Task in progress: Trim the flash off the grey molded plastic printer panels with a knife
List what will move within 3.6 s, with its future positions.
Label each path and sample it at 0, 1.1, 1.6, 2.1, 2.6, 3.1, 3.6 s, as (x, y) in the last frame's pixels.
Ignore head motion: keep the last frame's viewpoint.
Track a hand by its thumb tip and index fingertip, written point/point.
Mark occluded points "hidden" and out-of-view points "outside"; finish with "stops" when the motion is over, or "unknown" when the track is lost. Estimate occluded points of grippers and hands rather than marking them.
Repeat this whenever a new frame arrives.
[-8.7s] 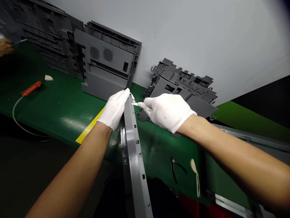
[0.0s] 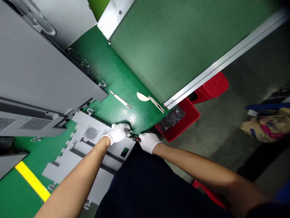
red and black side cutters: (136, 139) (148, 135) (138, 135) (127, 134) (108, 124) stops
right hand: (140, 141)/(142, 140) (147, 143)/(148, 143) unknown

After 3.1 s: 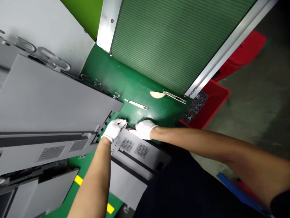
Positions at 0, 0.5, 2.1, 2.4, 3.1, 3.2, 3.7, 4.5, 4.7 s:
grey plastic printer panel: (126, 170) (125, 172) hidden hidden (135, 162) (137, 161) (134, 161) (137, 158) (137, 158)
red and black side cutters: (131, 129) (131, 129) (178, 131) (172, 127) (175, 130) (174, 134) (170, 135) (171, 134) (170, 132)
right hand: (130, 132)/(139, 132) (129, 133)/(137, 133) (178, 131)/(181, 142) (173, 129)/(177, 139) (175, 131)/(183, 137) (175, 135)/(183, 140) (171, 137)/(176, 138) (170, 137)/(176, 139) (170, 138)/(176, 136)

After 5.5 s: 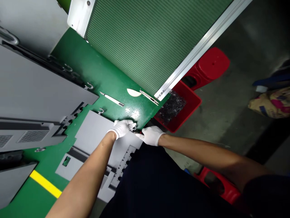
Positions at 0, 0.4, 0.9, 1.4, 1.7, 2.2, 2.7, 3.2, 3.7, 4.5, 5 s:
grey plastic printer panel: (98, 154) (98, 154) (98, 155) (96, 155) (96, 155) (107, 155) (102, 154) (102, 154) (102, 155) (102, 155) (91, 161)
red and black side cutters: (139, 132) (139, 131) (138, 131) (143, 128) (146, 131) (128, 124) (115, 123) (115, 124) (114, 123) (113, 121) (141, 121)
left hand: (135, 125)/(132, 130) (134, 124)/(131, 130) (135, 124)/(131, 130) (140, 116)/(138, 123) (122, 107)/(120, 106) (112, 114)/(109, 117) (110, 113)/(110, 116) (110, 114)/(110, 117) (110, 114)/(110, 116) (110, 114)/(109, 115) (121, 110)/(122, 113)
right hand: (136, 135)/(145, 134) (137, 134)/(144, 134) (136, 134)/(144, 133) (142, 130)/(149, 135) (146, 131)/(151, 138) (125, 125)/(132, 131) (111, 124)/(121, 128) (110, 125)/(121, 128) (109, 124)/(121, 126) (110, 124)/(120, 124) (141, 123)/(144, 132)

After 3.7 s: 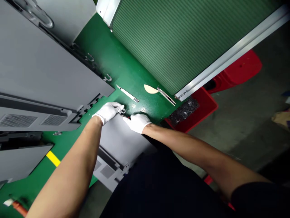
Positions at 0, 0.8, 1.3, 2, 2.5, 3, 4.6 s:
grey plastic printer panel: (118, 148) (118, 148) (107, 151) (54, 217) outside outside outside
slim metal trimming knife: (128, 94) (128, 94) (128, 94) (128, 94) (126, 95) (91, 207) outside
red and black side cutters: (127, 117) (127, 115) (155, 119) (145, 115) (147, 119) stops
left hand: (126, 107)/(124, 109) (126, 107)/(124, 108) (139, 105)/(139, 108) unknown
right hand: (124, 118)/(133, 121) (124, 117)/(133, 119) (155, 121)/(156, 130) (144, 118)/(152, 115) (126, 98)/(126, 99) outside outside

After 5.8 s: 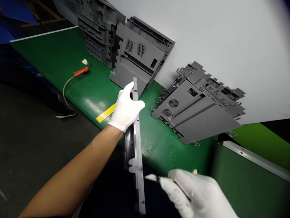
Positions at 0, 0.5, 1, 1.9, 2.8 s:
grey plastic printer panel: (137, 147) (135, 146) (130, 131) (131, 131) (131, 133)
slim metal trimming knife: (156, 179) (159, 183) (146, 95) (139, 93) (139, 94)
left hand: (139, 104)/(136, 83) (140, 92)/(134, 82) (136, 74)/(138, 83) (137, 75)/(138, 84) (137, 76)/(138, 84)
right hand: (160, 179)/(176, 196) (147, 191)/(161, 199) (152, 98)/(153, 109) (140, 94)/(152, 104) (140, 96)/(153, 106)

